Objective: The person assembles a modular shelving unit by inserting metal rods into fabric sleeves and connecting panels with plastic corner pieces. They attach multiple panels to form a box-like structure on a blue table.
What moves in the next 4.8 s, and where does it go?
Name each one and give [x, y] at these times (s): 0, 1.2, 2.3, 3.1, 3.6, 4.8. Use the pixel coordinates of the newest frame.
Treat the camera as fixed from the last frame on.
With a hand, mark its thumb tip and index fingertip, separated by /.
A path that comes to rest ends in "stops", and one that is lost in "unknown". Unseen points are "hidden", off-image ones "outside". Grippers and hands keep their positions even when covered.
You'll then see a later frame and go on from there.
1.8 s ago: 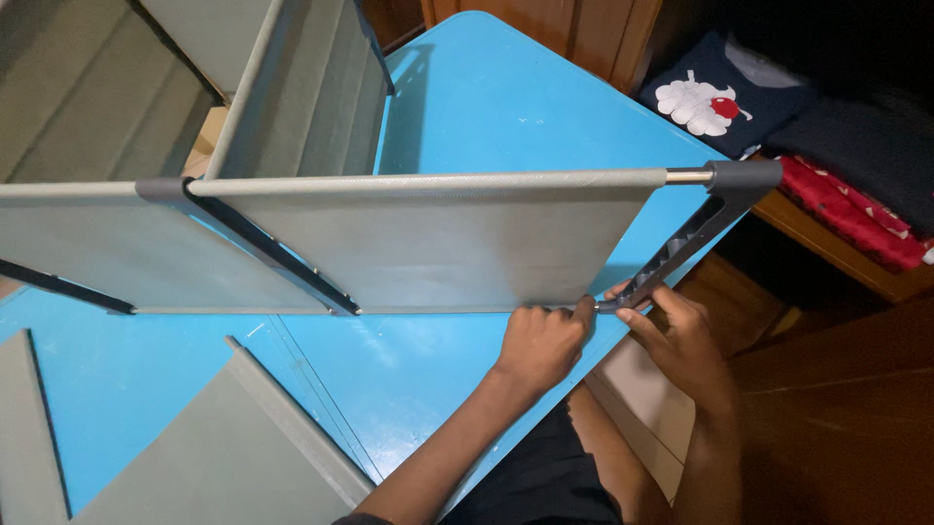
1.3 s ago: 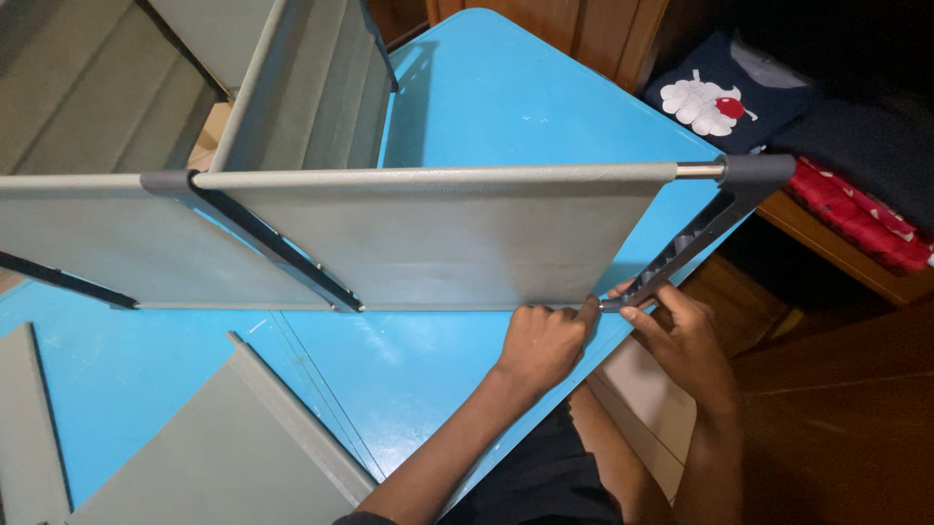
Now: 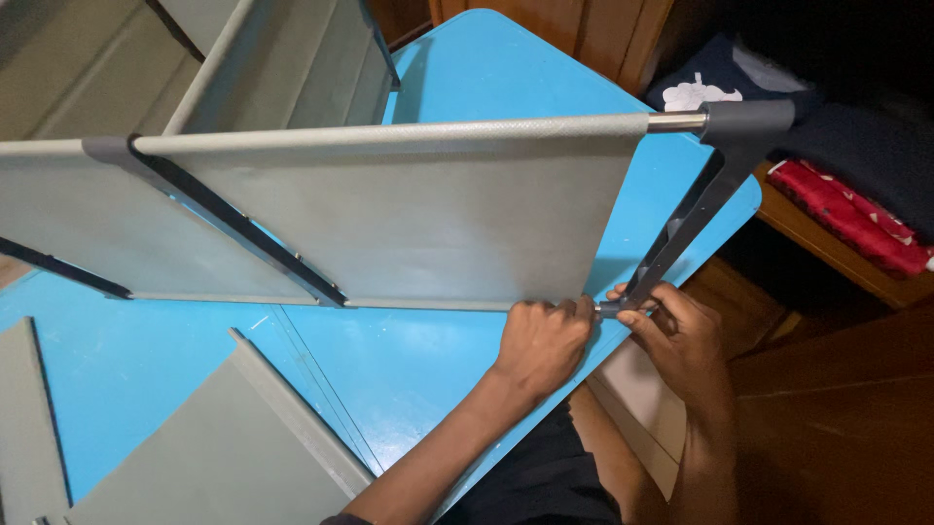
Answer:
grey fabric shelving unit: [336, 211] [259, 173] [253, 183] [264, 179] [264, 180] [259, 170]
dark plastic side connector: [693, 209] [634, 127] [639, 144] [661, 146] [661, 148] [641, 141]
left hand: [586, 315]/[575, 318] [580, 325]/[564, 319] [555, 337]/[559, 322] [566, 322]/[565, 311] [574, 328]/[568, 322] [568, 326]/[579, 294]
right hand: [619, 313]/[623, 295] [618, 308]/[628, 274] [607, 319]/[614, 289] [606, 322]/[614, 297] [601, 318]/[611, 295] [595, 322]/[592, 291]

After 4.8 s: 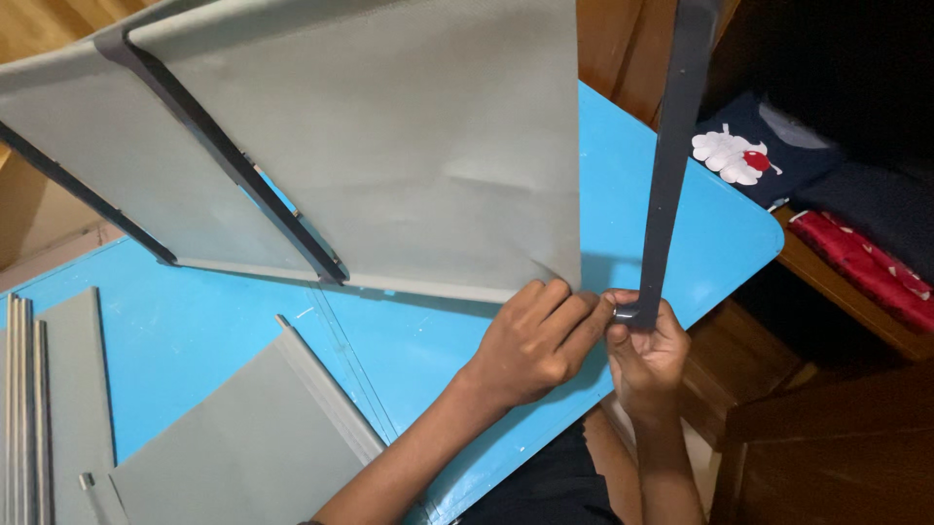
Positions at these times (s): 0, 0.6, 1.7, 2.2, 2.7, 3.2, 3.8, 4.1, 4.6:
grey fabric shelving unit: [321, 160] [317, 165] [306, 159] stops
dark plastic side connector: [671, 157] [665, 155] [661, 143] [656, 144] stops
left hand: [593, 323]/[605, 293] [588, 318]/[602, 296] [605, 304]/[603, 288] [595, 306]/[600, 296] [594, 311]/[604, 294] [618, 324]/[598, 297] [615, 330]/[598, 301] [603, 329]/[596, 305] [593, 327]/[581, 324]
right hand: [618, 326]/[616, 299] [635, 322]/[625, 302] [629, 294]/[628, 272] [639, 305]/[625, 276] [665, 321]/[630, 281] [659, 324]/[631, 286] [657, 327]/[622, 283] [650, 323]/[607, 288] [653, 323]/[609, 288]

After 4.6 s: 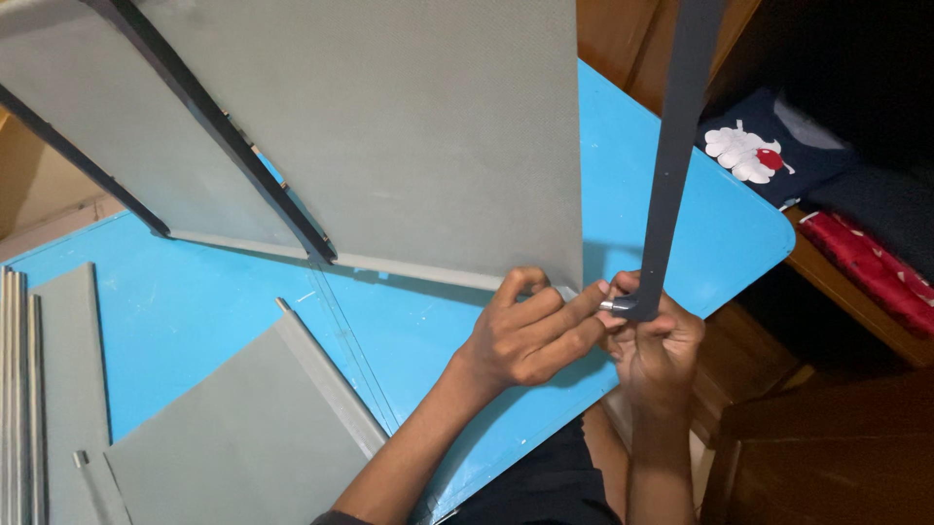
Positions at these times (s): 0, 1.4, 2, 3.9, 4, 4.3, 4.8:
grey fabric shelving unit: [321, 139] [322, 136] [320, 143] [301, 154] [311, 149] [310, 142] [300, 166]
dark plastic side connector: [674, 143] [662, 140] [662, 138] [701, 137] [699, 133] [692, 134] [688, 184]
left hand: [605, 322]/[593, 318] [446, 303]/[463, 335] [316, 258]/[342, 232] [460, 47]/outside unknown
right hand: [665, 320]/[619, 284] [656, 312]/[577, 280] [642, 311]/[573, 303] [658, 310]/[593, 291] [657, 308]/[592, 288] [649, 310]/[589, 287] [663, 237]/[703, 187]

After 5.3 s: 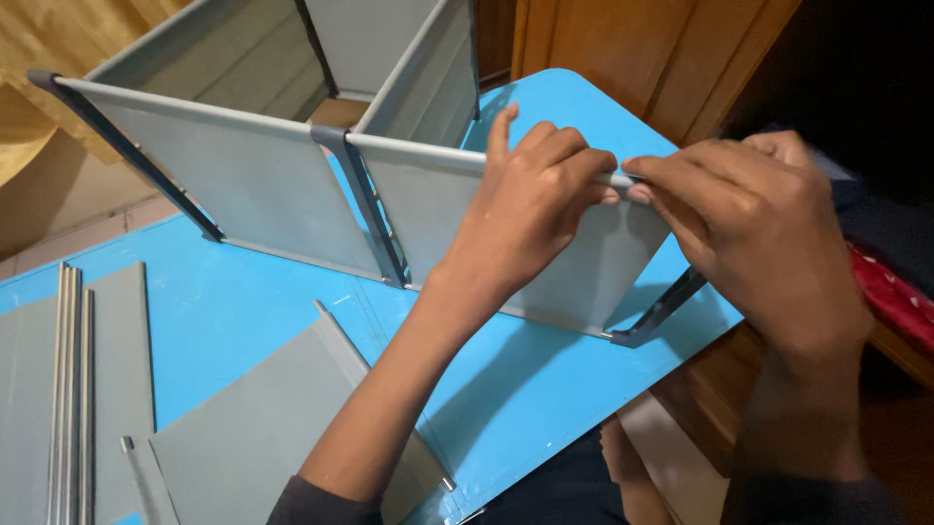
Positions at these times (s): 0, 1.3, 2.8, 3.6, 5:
grey fabric shelving unit: [401, 197] [409, 199] [417, 204] [418, 205] [425, 205]
dark plastic side connector: [677, 296] [744, 236] [736, 254] [748, 256] [718, 287]
left hand: [608, 195]/[610, 169] [362, 147]/[376, 136] [370, 145]/[383, 135] [379, 145]/[389, 137] [399, 138]/[402, 138]
right hand: [627, 197]/[634, 161] [518, 179]/[536, 166] [433, 165]/[474, 158] [458, 173]/[489, 157] [639, 212]/[674, 189]

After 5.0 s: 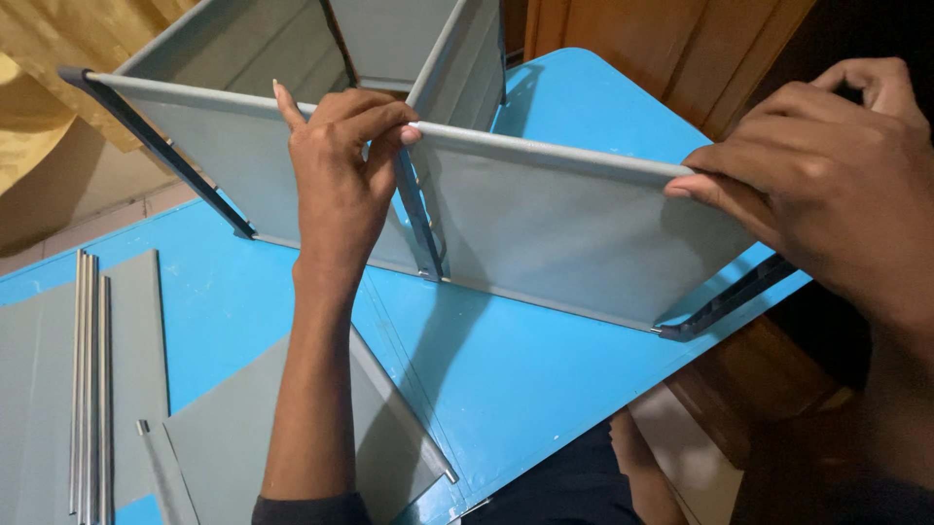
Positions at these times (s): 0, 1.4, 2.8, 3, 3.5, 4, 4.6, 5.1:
grey fabric shelving unit: [445, 193] [451, 189] [448, 162] [443, 162] [447, 168] stops
dark plastic side connector: [759, 277] [775, 271] [801, 200] [806, 200] [826, 204] [816, 209] stops
left hand: [417, 121]/[419, 121] [439, 280]/[425, 282] [412, 268]/[418, 268] [402, 255]/[425, 250] [416, 257]/[424, 254] stops
right hand: [674, 198]/[711, 173] [557, 323]/[560, 310] [733, 313]/[703, 305] [736, 324]/[701, 308] [746, 320]/[663, 310] [776, 324]/[658, 331] [768, 329]/[660, 334] [764, 334]/[682, 316]

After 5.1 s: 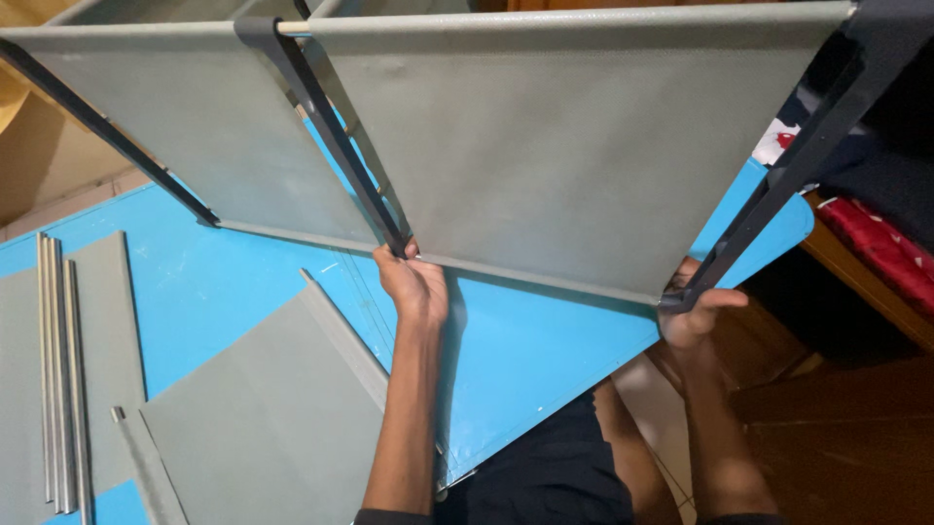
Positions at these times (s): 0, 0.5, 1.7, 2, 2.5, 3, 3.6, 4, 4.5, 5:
grey fabric shelving unit: [412, 149] [410, 150] [424, 152] [425, 152] [422, 156] [417, 153] [406, 166] [405, 166] [405, 168] [425, 186]
dark plastic side connector: [791, 168] [793, 172] [797, 174] [795, 174] [789, 175] [785, 171] [785, 191] [785, 185] [782, 189] [781, 215]
left hand: [389, 243]/[400, 238] [388, 245]/[400, 241] [395, 246]/[424, 225] [395, 247]/[425, 226] [396, 247]/[428, 226] [392, 246]/[415, 222] [386, 252]/[399, 244] [383, 252]/[397, 249] [381, 250]/[398, 245] [387, 250]/[400, 239]
right hand: [740, 303]/[661, 290] [744, 301]/[682, 295] [625, 286]/[631, 280] [620, 284]/[628, 272] [616, 284]/[618, 276] [631, 284]/[623, 286] [720, 297]/[675, 300] [726, 289]/[675, 307] [718, 291]/[674, 308] [710, 281]/[684, 280]

